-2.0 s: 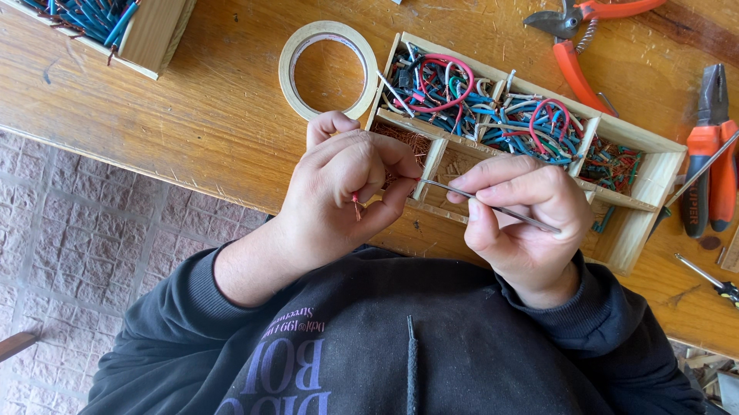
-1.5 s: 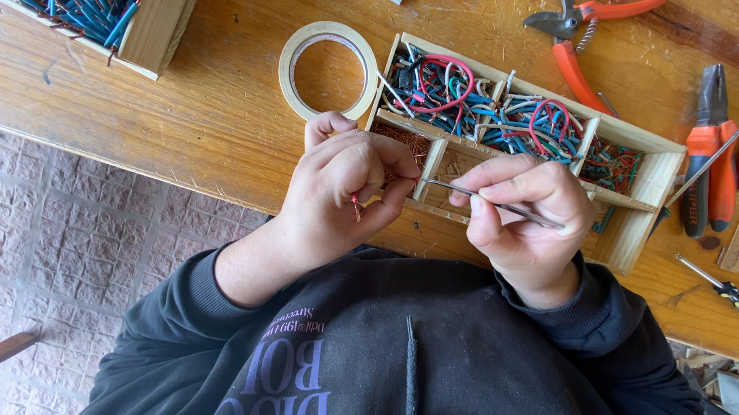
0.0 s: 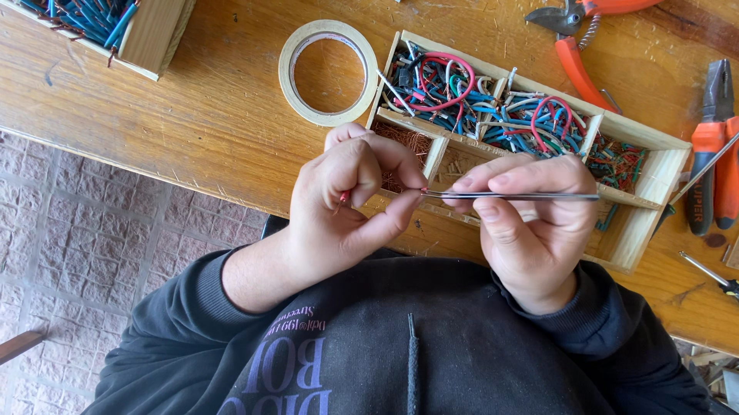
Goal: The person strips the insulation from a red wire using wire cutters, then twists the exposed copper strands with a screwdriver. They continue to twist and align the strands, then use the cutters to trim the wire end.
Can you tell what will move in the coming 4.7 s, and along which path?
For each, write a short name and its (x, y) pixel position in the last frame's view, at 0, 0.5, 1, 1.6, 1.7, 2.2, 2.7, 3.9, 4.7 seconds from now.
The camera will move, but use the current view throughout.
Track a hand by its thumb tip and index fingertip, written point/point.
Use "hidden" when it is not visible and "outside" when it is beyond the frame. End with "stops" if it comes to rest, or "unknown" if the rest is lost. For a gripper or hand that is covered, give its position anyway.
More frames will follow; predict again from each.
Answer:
metal tweezers: (513, 196) (504, 215) (503, 213) (510, 203) (514, 204) (511, 207) (509, 205) (507, 226) (508, 218)
left hand: (422, 192)/(357, 201) (426, 204)/(357, 210) (422, 202)/(358, 213) (422, 201)/(359, 208) (420, 197)/(357, 203) (419, 196)/(355, 205) (415, 196)/(357, 207) (422, 209)/(360, 213) (420, 201)/(361, 216)
right hand: (480, 197)/(499, 183) (478, 217)/(508, 207) (476, 212)/(502, 203) (485, 200)/(506, 191) (486, 200)/(510, 192) (480, 204)/(507, 197) (477, 201)/(503, 196) (478, 225)/(508, 219) (482, 216)/(507, 213)

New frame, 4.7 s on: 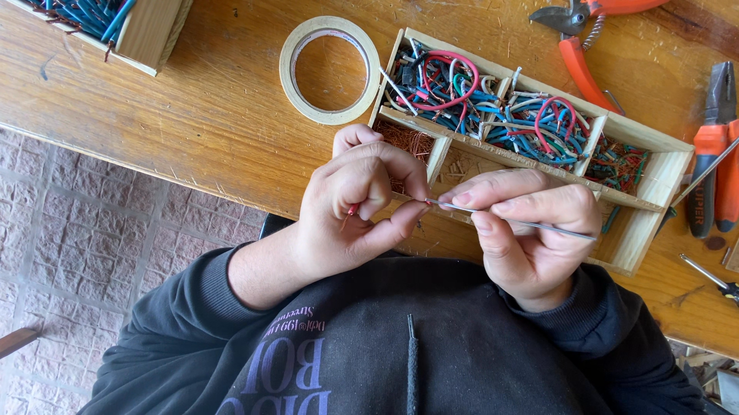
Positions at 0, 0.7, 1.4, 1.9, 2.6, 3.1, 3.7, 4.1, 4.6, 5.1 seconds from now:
metal tweezers: (513, 220) (521, 208) (521, 210) (517, 209) (521, 226) (517, 227) (510, 222) (492, 134) (492, 114) (539, 158)
short red wire with copper strands: (356, 209) (355, 214) (361, 226) (361, 228) (359, 220) (361, 221) (362, 217) (370, 146) (369, 138) (354, 130)
left hand: (424, 202)/(365, 216) (420, 191)/(367, 212) (420, 190)/(369, 220) (418, 189)/(371, 218) (424, 195)/(369, 217) (422, 194)/(370, 217) (422, 190)/(372, 214) (422, 160)/(371, 157) (417, 159)/(371, 150) (415, 153)/(362, 147)
right hand: (486, 218)/(512, 215) (493, 205)/(519, 196) (492, 208)/(524, 200) (485, 204)/(514, 199) (490, 219)/(518, 214) (486, 222)/(517, 217) (478, 213)/(501, 210) (455, 142)/(461, 141) (457, 127)/(465, 123) (500, 152)/(534, 142)

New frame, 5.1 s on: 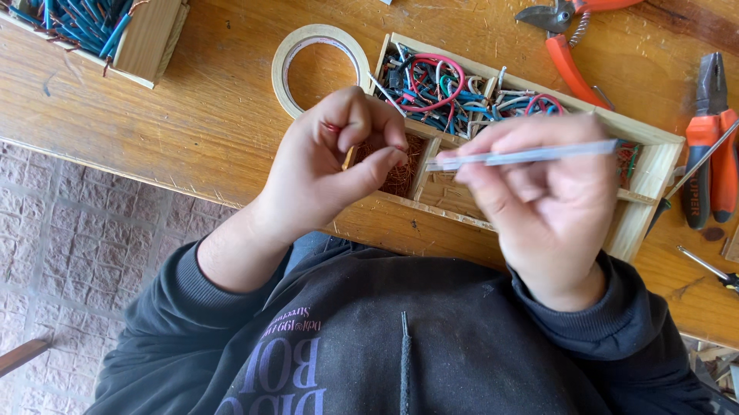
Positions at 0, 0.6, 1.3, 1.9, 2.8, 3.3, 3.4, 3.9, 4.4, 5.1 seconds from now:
metal tweezers: (522, 156) (470, 239) (473, 231) (464, 223) (470, 214) (474, 231) (488, 227) (655, 231) (612, 246) (509, 219)
short red wire with copper strands: (342, 134) (371, 147) (376, 145) (342, 110) (360, 137) (377, 157) (371, 148) (396, 165) (471, 180) (400, 164)
small piece of red insulation: hidden (411, 175) (412, 170) (382, 123) (393, 156) (411, 180) (422, 172) (566, 196) hidden hidden
left hand: (403, 155)/(350, 150) (403, 159)/(351, 152) (405, 160)/(357, 155) (372, 113)/(324, 121) (382, 141)/(340, 150) (403, 166)/(357, 171) (401, 175)/(365, 168) (409, 176)/(392, 190) (476, 187)/(476, 206) (411, 181)/(407, 164)
right hand: (484, 151)/(516, 140) (431, 217)/(467, 227) (430, 206)/(462, 219) (425, 202)/(448, 210) (438, 196)/(452, 186) (429, 213)/(440, 212) (447, 211)/(461, 215) (621, 215)/(634, 222) (571, 232)/(590, 228) (486, 221)/(490, 209)

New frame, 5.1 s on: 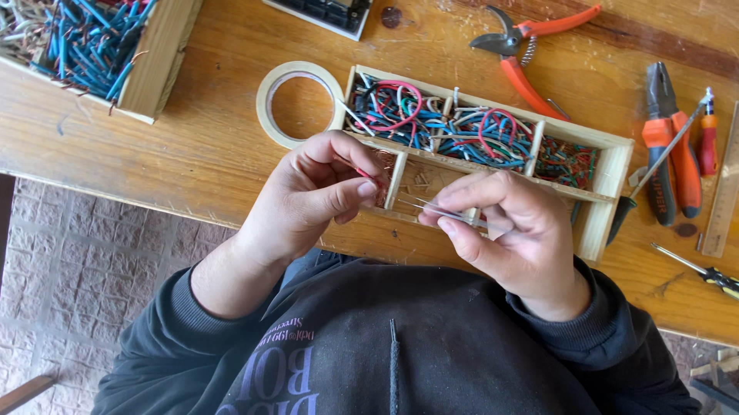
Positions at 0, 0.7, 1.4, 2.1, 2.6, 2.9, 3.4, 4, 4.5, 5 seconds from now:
metal tweezers: (462, 218) (450, 207) (428, 217) (399, 196) (392, 191) (389, 188) (427, 204) (426, 218) (427, 217) (419, 207)
short red wire with copper strands: (361, 174) (363, 189) (379, 176) (379, 176) (379, 182) (379, 181) (373, 180) (368, 188) (362, 183) (366, 210)
left hand: (372, 189)/(368, 174) (377, 199)/(363, 193) (391, 176)/(375, 177) (375, 174)/(376, 180) (375, 174)/(367, 176) (370, 171)/(363, 178) (370, 174)/(360, 182) (368, 191)/(368, 184) (366, 194)/(373, 188) (363, 212)/(370, 207)
right hand: (443, 221)/(444, 210) (434, 208)/(442, 197) (413, 207)/(416, 200) (404, 215)/(403, 210) (399, 205)/(397, 202) (398, 200)/(394, 198) (400, 195)/(405, 188) (397, 214)/(403, 208) (419, 220)/(433, 210) (416, 213)/(425, 214)

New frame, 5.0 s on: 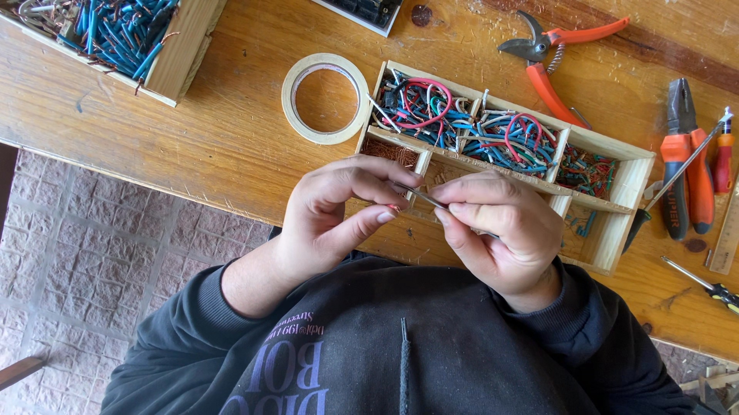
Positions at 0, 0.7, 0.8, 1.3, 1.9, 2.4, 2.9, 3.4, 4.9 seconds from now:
metal tweezers: (445, 207) (444, 207) (446, 207) (431, 200) (422, 208) (421, 200) (421, 192) (420, 184) hidden
short red wire with copper strands: (394, 207) (385, 205) (386, 204) (392, 197) (369, 226) (383, 196) (385, 194) (398, 190) (410, 188)
left hand: (391, 209)/(398, 204) (393, 220)/(399, 212) (365, 187)/(379, 181) (396, 199)/(394, 177) (399, 196)/(393, 196) (396, 188)/(402, 187) (410, 187)/(412, 183) (418, 193)/(411, 175) (411, 192)/(414, 184)
right hand: (441, 213)/(452, 215) (443, 213)/(454, 207) (449, 210)/(459, 204) (451, 204)/(439, 188) (445, 220)/(433, 199) (439, 189)/(411, 175) (439, 183)/(428, 183) (440, 181)/(426, 178) (432, 179)/(418, 177)

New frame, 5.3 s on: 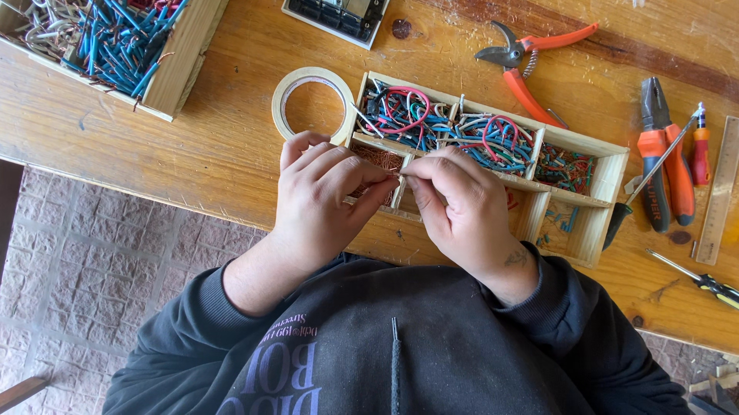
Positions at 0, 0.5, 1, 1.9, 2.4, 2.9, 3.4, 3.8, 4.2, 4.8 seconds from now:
short red wire with copper strands: (397, 176) (393, 173) (380, 172) (385, 174) (385, 174) (384, 173) (383, 171) (376, 172) (387, 180) (383, 186)
left hand: (394, 177)/(380, 179) (389, 175)/(383, 175) (381, 170)/(374, 167) (381, 168)/(374, 177) (378, 165)/(370, 173) (377, 169)/(363, 172) (375, 163)/(354, 170) (369, 167)/(360, 167) (377, 174)/(371, 169) (373, 165)/(369, 176)
right hand: (413, 171)/(403, 173) (411, 167)/(403, 170) (408, 186)/(409, 154) (396, 168)/(387, 167) (396, 165)/(388, 167) (396, 164)/(388, 167) (398, 161)/(389, 165) (386, 175)/(383, 145) (386, 172)/(383, 171) (392, 171)/(391, 178)

